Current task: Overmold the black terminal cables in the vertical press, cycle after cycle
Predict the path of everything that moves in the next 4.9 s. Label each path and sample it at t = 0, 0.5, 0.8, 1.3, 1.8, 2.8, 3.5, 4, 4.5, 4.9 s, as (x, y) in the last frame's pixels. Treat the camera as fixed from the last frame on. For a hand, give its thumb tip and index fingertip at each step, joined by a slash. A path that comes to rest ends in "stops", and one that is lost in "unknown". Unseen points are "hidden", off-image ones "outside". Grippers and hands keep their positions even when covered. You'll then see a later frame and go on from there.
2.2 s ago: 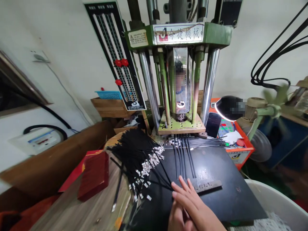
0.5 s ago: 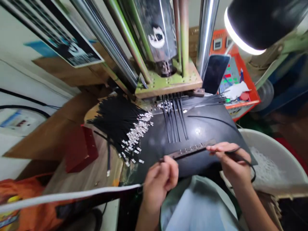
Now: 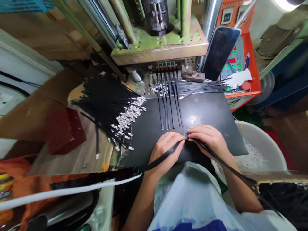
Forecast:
left hand: (183, 141)/(187, 140) (182, 140)/(186, 140) (181, 141)/(185, 142) (178, 142)/(184, 143) (171, 145)/(180, 139) (114, 146)/(108, 144) (167, 142)/(169, 146) (149, 84)/(152, 86) (163, 60)/(163, 59) (203, 102)/(210, 87)
right hand: (194, 140)/(190, 139) (191, 137)/(188, 140) (195, 136)/(191, 138) (194, 137)/(190, 141) (131, 100)/(137, 105) (202, 137)/(200, 140) (197, 136)/(194, 139) (208, 137)/(197, 133) (222, 136)/(215, 129) (244, 143)/(235, 138)

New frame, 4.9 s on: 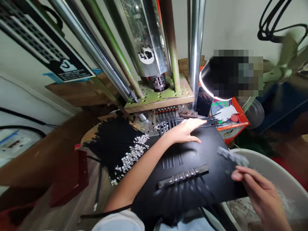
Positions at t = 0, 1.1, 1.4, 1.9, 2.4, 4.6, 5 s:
slotted metal jig bar: (183, 176) (183, 176) (183, 176) (183, 176) (183, 176) (168, 111) (168, 111)
slotted metal jig bar: (167, 110) (157, 130) (136, 132) (144, 130) (180, 153) (183, 153) (183, 153)
set of black terminal cables: (170, 146) (174, 123) (178, 125) (175, 131) (178, 130) hidden hidden
set of black terminal cables: (189, 199) (189, 199) (189, 199) (189, 199) (189, 199) (175, 140) (173, 143)
left hand: (198, 139)/(202, 124) (153, 135)/(154, 143) (134, 138)/(138, 145) (142, 140)/(143, 149) (172, 158)/(172, 154) (165, 117)/(166, 111) (165, 114)/(166, 113)
right hand: (245, 181)/(235, 174) (175, 124)/(171, 122) (182, 127)/(183, 123) (176, 135)/(174, 131) (192, 152)/(187, 151) (169, 115)/(168, 110) (170, 113)/(169, 111)

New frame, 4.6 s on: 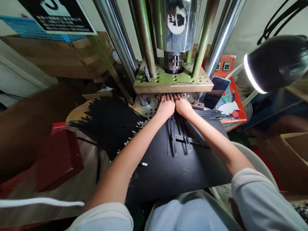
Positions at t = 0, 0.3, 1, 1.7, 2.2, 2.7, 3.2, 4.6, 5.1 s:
slotted metal jig bar: (185, 141) (185, 141) (195, 142) (185, 166) stops
set of black terminal cables: hidden hidden hidden hidden hidden hidden (117, 216) (202, 171) (187, 186)
left hand: (171, 104)/(172, 97) (171, 101)/(171, 100) (147, 185)/(150, 166) (129, 202)/(137, 182) (134, 201)/(137, 181) (99, 186)/(101, 181) (142, 219)/(140, 215) (191, 162)/(194, 164) (176, 167)/(180, 170)
right hand: (175, 102)/(173, 97) (176, 100)/(174, 98) (207, 147)/(200, 140) (224, 178)/(222, 163) (225, 176)/(223, 161) (164, 185)/(156, 180) (184, 168)/(191, 165) (202, 162)/(201, 155) (187, 164)/(184, 160)

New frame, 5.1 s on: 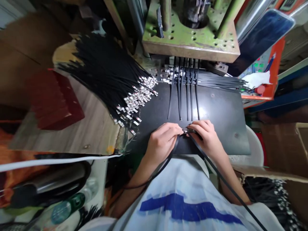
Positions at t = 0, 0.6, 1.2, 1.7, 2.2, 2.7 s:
set of black terminal cables: (188, 151) (182, 154) (182, 154) (182, 154) (190, 159) (188, 163)
left hand: (179, 133)/(183, 136) (153, 130)/(150, 127) (140, 130)/(140, 136) (151, 154)/(155, 152) (175, 133)/(176, 136) (169, 135)/(174, 133)
right hand: (190, 132)/(188, 128) (197, 134)/(189, 132) (163, 98)/(159, 96) (208, 136)/(208, 135) (198, 138)/(192, 136) (201, 135)/(192, 137)

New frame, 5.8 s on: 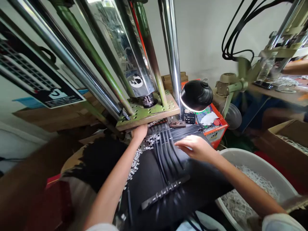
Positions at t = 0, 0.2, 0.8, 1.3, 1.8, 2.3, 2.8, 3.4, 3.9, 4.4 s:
slotted metal jig bar: (155, 128) (153, 133) (142, 145) (175, 164) stops
slotted metal jig bar: (166, 191) (166, 191) (166, 191) (166, 191) (164, 194) (163, 184) (157, 128) (158, 126) (159, 123) (159, 123)
set of black terminal cables: (167, 156) (171, 134) (175, 135) (177, 136) (177, 136) (177, 136) hidden hidden hidden hidden
set of black terminal cables: (172, 210) (172, 210) (172, 210) (172, 210) (176, 221) (171, 208) (167, 150) (161, 156) (165, 152) (165, 151)
dark smartphone: (190, 117) (190, 117) (190, 117) (190, 117) (190, 117) (190, 117) (190, 117) (190, 117) (190, 117) (188, 110)
left hand: (149, 123)/(149, 127) (150, 135)/(152, 144) (139, 157)/(140, 164) (160, 174)/(163, 170) (146, 212)/(151, 204) (144, 200)/(149, 192) (145, 129)/(146, 126) (152, 129)/(155, 124) stops
right hand: (178, 148)/(174, 145) (162, 139)/(162, 124) (166, 147)/(160, 134) (187, 164)/(185, 161) (196, 181)/(184, 182) (196, 180)/(182, 177) unknown

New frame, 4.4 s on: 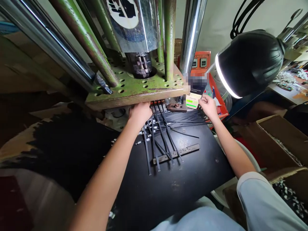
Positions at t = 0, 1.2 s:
right hand: (199, 101)/(196, 98) (198, 112)/(192, 106)

